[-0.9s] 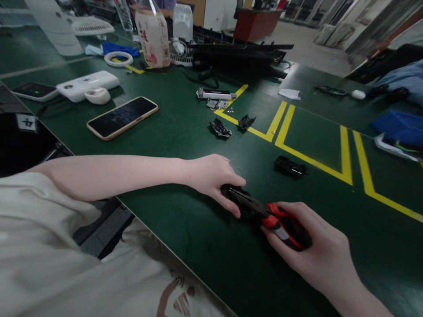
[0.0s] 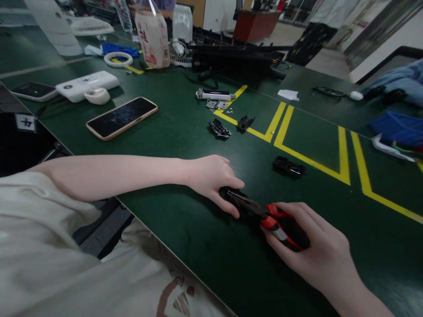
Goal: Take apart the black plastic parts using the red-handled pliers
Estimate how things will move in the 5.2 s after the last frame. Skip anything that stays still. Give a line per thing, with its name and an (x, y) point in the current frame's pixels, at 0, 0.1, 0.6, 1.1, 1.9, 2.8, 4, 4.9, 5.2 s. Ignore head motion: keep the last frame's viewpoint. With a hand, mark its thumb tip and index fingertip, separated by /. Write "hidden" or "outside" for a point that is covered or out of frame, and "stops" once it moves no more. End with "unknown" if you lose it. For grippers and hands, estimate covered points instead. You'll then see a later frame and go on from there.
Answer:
red-handled pliers: (270, 218) (270, 218) (271, 218) (272, 218) (270, 218) (274, 212) (278, 209) (272, 210) (272, 211)
black plastic part with metal pins: (233, 198) (233, 198) (232, 198) (233, 199) (233, 198) (229, 196) (231, 187) (227, 188) (227, 189)
left hand: (236, 218)/(223, 192) (236, 218)/(223, 192) (235, 219)/(222, 192) (236, 219)/(223, 192) (236, 219)/(221, 191) (232, 215)/(222, 189) (235, 197)/(243, 175) (215, 214)/(249, 177) (217, 213)/(238, 181)
right hand: (268, 227)/(270, 205) (267, 228)/(271, 206) (269, 226)/(272, 205) (272, 227)/(275, 205) (269, 229)/(271, 206) (272, 220)/(276, 199) (275, 215)/(280, 196) (270, 218)/(275, 196) (269, 220)/(274, 198)

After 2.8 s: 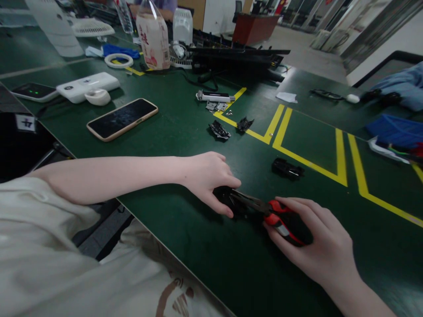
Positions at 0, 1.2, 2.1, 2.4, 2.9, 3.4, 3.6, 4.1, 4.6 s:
black plastic part with metal pins: (229, 198) (230, 188) (226, 190) (226, 191) (228, 192) (230, 193) (230, 192) stops
left hand: (231, 217)/(221, 191) (234, 199)/(243, 177) (214, 216)/(248, 179) (217, 215)/(237, 183) (223, 217)/(237, 183) (225, 219)/(237, 184) (225, 218)/(237, 183) (225, 217)/(237, 182) (226, 218)/(251, 181)

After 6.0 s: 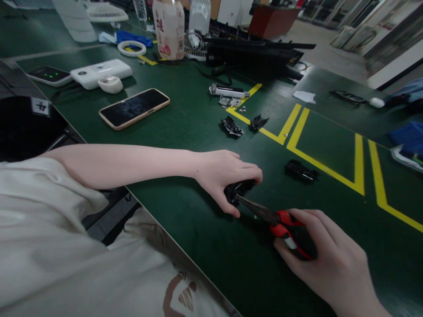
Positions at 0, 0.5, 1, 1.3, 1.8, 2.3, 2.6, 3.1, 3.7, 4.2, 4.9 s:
left hand: (237, 216)/(255, 187) (239, 215)/(258, 184) (239, 220)/(251, 188) (239, 217)/(257, 186) (239, 219)/(255, 189) (238, 219)/(255, 189) (239, 216)/(260, 185) (243, 219)/(254, 188) (240, 220)/(255, 187) (242, 214)/(261, 180) (242, 222)/(260, 191)

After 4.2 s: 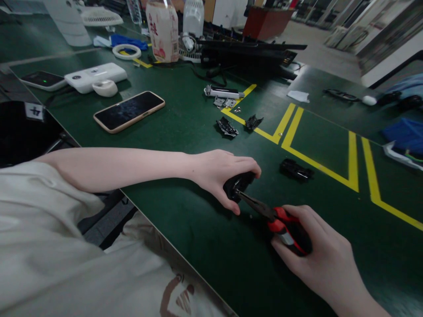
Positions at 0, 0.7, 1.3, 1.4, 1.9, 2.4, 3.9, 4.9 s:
black plastic part with metal pins: (237, 185) (236, 191) (235, 191) (235, 191) (236, 189) (234, 191) stops
left hand: (238, 213)/(256, 179) (237, 221)/(255, 189) (233, 221)/(253, 189) (233, 220)/(253, 189) (233, 217)/(255, 185) (234, 221)/(250, 189) (237, 218)/(241, 192) (236, 218)/(244, 192)

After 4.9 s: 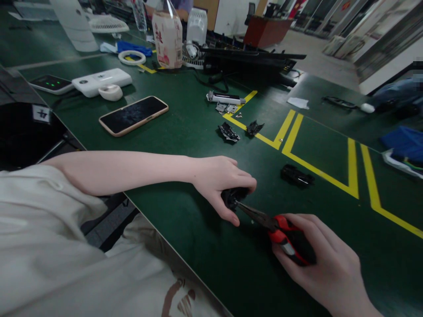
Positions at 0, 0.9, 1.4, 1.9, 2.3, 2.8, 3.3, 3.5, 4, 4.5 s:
left hand: (237, 223)/(245, 197) (238, 227)/(245, 198) (236, 225)/(244, 197) (233, 224)/(249, 195) (234, 223)/(251, 193) (238, 220)/(252, 190) (236, 221)/(253, 189) (237, 221)/(257, 187) stops
right hand: (277, 239)/(280, 217) (282, 237)/(282, 220) (279, 237)/(281, 218) (275, 238)/(278, 216) (274, 239)/(276, 217) (278, 237)/(281, 217) (279, 236)/(282, 217) (277, 237)/(280, 216) (277, 237)/(278, 216) (284, 234)/(286, 218)

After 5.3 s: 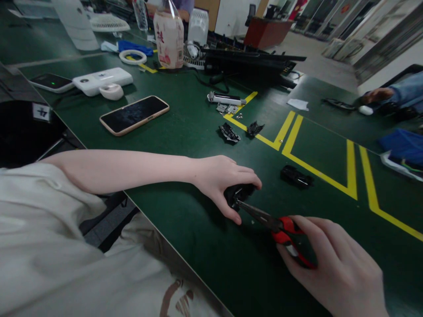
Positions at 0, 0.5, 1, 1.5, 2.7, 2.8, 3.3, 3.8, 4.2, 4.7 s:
left hand: (237, 223)/(260, 191) (237, 224)/(261, 189) (235, 222)/(263, 187) (236, 223)/(260, 188) (235, 219)/(264, 186) (235, 219)/(263, 186) (236, 222)/(258, 188) (237, 221)/(258, 185) (234, 221)/(258, 192) (229, 225)/(259, 199)
right hand: (285, 237)/(286, 220) (275, 238)/(277, 218) (275, 239)/(278, 217) (280, 237)/(283, 218) (274, 239)/(278, 217) (275, 240)/(278, 217) (283, 236)/(283, 218) (278, 239)/(276, 219) (283, 239)/(282, 220) (279, 238)/(282, 217)

